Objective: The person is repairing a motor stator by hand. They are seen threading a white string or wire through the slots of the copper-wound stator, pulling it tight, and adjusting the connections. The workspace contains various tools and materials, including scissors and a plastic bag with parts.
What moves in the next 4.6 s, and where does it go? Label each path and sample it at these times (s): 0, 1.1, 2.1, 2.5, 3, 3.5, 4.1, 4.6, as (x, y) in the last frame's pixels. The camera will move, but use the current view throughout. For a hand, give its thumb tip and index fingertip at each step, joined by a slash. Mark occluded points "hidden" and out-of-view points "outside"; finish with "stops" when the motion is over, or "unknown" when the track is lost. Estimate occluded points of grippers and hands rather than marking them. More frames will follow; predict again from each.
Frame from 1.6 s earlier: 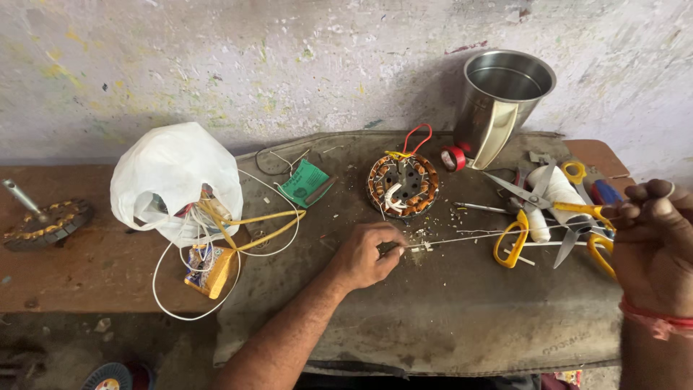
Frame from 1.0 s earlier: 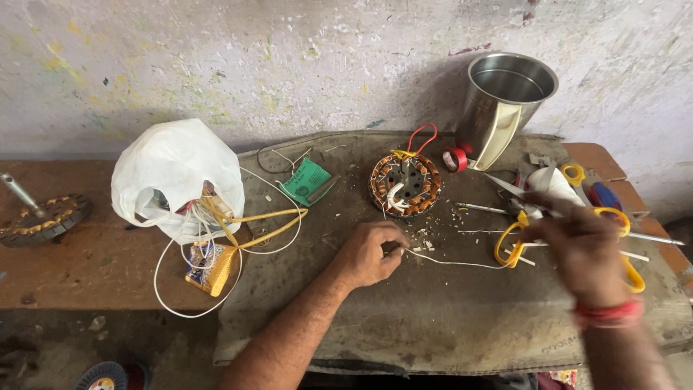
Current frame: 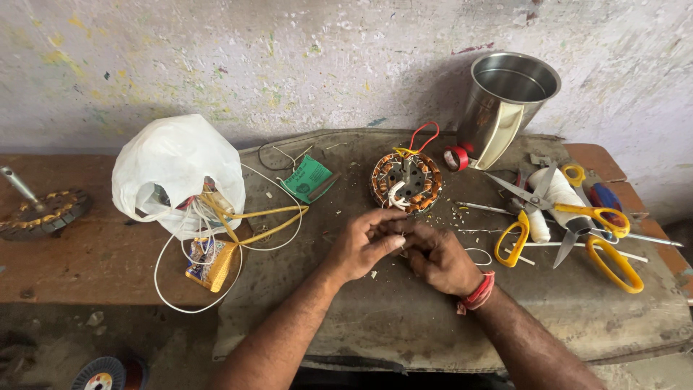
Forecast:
white lacing string: (417, 251) (406, 250) (407, 253) (405, 254) (403, 250) (404, 252) (403, 256) (403, 259)
left hand: (401, 241)/(404, 215) (392, 232)/(386, 196) (405, 224)/(401, 198) (406, 222)/(407, 198) (407, 203)/(409, 202) (411, 221)/(406, 225) (370, 176)/(365, 178) (368, 178)/(365, 180)
right hand: (413, 259)/(393, 228) (417, 262)/(395, 216) (415, 237)/(416, 230) (415, 232)/(416, 225) (417, 225)/(424, 221) (411, 232)/(416, 226) (406, 232)/(412, 232) (404, 230)/(412, 232)

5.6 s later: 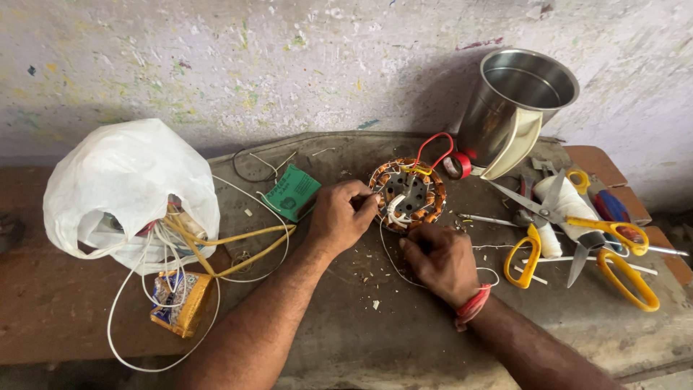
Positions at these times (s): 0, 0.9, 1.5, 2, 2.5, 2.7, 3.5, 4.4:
white lacing string: (403, 276) (404, 277) (393, 266) (411, 279) (419, 283) stops
left hand: (376, 196)/(371, 199) (377, 196)/(373, 198) (377, 198)/(372, 198) (425, 180)/(427, 164) (423, 182)/(421, 166) (423, 189)/(426, 163) (422, 203)/(407, 199) (445, 215)/(441, 219)
right hand: (405, 243)/(409, 240) (406, 243)/(411, 242) (401, 245)/(415, 253) (410, 246)/(415, 247) (433, 247)/(436, 244) (435, 246)/(438, 242) (452, 228)/(460, 230) (439, 229)/(450, 226)

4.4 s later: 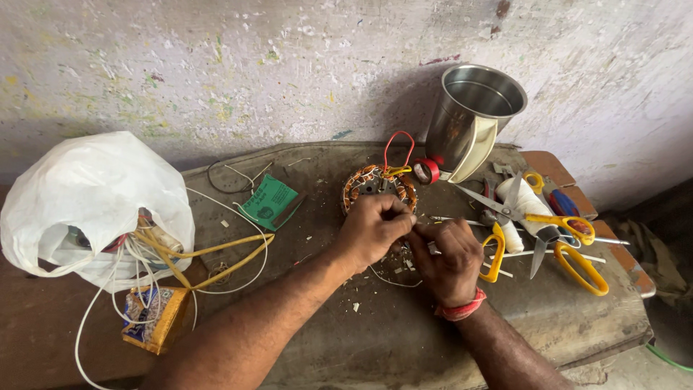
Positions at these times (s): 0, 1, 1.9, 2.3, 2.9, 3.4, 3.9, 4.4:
left hand: (414, 220)/(412, 225) (414, 221)/(408, 223) (405, 232)/(399, 226) (416, 241)/(407, 226) (411, 235)/(405, 231) (410, 240)/(399, 234) stops
right hand: (410, 234)/(419, 230) (413, 236)/(420, 232) (423, 239)/(417, 218) (428, 234)/(424, 219) (425, 234)/(425, 225) (428, 230)/(435, 234) (432, 230)/(443, 212) (427, 232)/(433, 228)

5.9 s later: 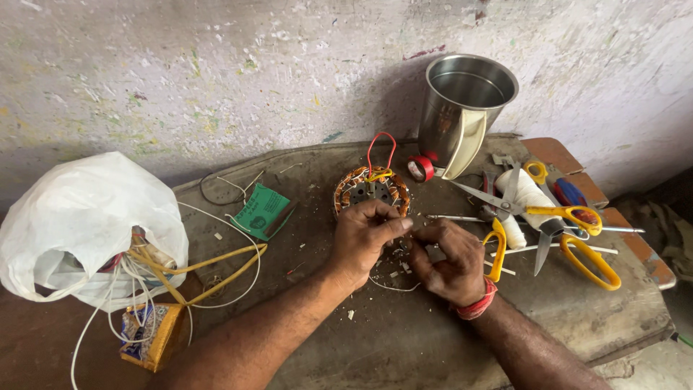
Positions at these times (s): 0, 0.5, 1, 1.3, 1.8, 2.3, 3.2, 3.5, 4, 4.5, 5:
white lacing string: (394, 288) (395, 289) (384, 286) (386, 290) (389, 290) (388, 291) (382, 289) stops
left hand: (408, 223)/(401, 220) (408, 227)/(400, 229) (375, 199)/(366, 203) (401, 235)/(397, 237) (408, 231)/(410, 234) (407, 231)/(404, 233) (350, 182)/(344, 188) (350, 182)/(344, 189) (355, 186)/(348, 191) (358, 190)/(352, 194) (360, 191)/(352, 195)
right hand: (411, 242)/(418, 234) (412, 238)/(417, 232) (398, 248)/(407, 247) (404, 243)/(414, 243) (408, 243)/(416, 237) (407, 244)/(414, 238) (395, 254)/(401, 256) (395, 253)/(401, 257) (392, 249)/(400, 250) stops

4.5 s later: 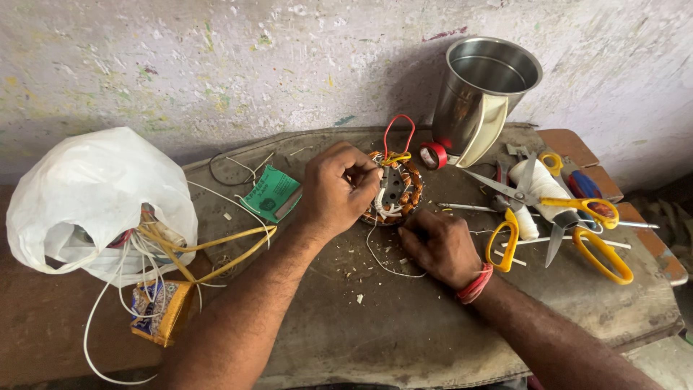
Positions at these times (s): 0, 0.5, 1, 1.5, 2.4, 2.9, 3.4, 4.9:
copper-wound stator with red and yellow leads: (387, 188) (387, 188) (387, 188) (387, 188) (387, 174) (386, 174) (388, 179) (389, 188)
white lacing string: (394, 272) (394, 271) (394, 273) (391, 272) (395, 270) (397, 271) (398, 273) (402, 258)
left hand: (375, 171)/(369, 175) (378, 173)/(370, 176) (381, 176)/(373, 180) (381, 191)/(377, 188) (383, 207)/(377, 205) (400, 205)/(405, 196) (402, 206)/(395, 205) (392, 272)/(391, 277)
right hand: (404, 233)/(410, 229) (406, 236)/(412, 231) (401, 232)/(411, 230) (397, 236)/(407, 234) (398, 231)/(406, 227) (401, 233)/(411, 228) (403, 230)/(413, 228) (412, 259)/(400, 259)

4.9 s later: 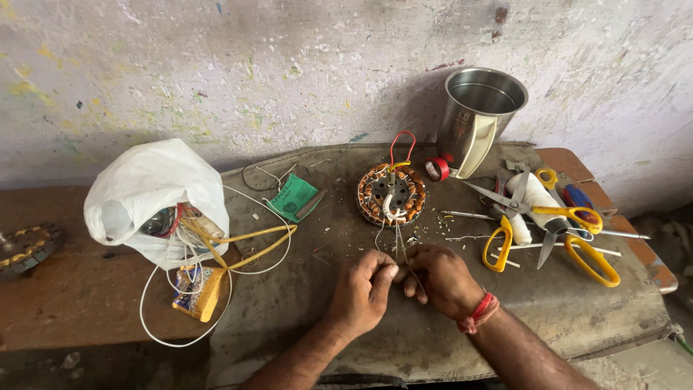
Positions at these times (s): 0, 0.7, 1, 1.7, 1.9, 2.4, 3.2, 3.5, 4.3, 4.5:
white lacing string: (403, 257) (411, 262) (415, 302) (448, 292) (451, 301) (460, 297) (461, 298) (445, 325) (461, 287) (458, 278)
left hand: (393, 266)/(392, 271) (398, 266)/(395, 264) (416, 273)/(409, 292) (460, 356)/(444, 344) (387, 246)/(386, 230) (393, 236)/(401, 222) (392, 238)/(392, 232) (390, 240)/(400, 224) (395, 239)/(397, 226) (400, 241)/(403, 221)
right hand: (413, 260)/(402, 259) (429, 248)/(423, 238) outside/(444, 389) (415, 242)/(412, 252) (430, 249)/(423, 249) (438, 230)/(423, 223) (433, 222)/(419, 226) (418, 250)/(412, 249) (456, 200)/(446, 209) (452, 190)/(440, 201)

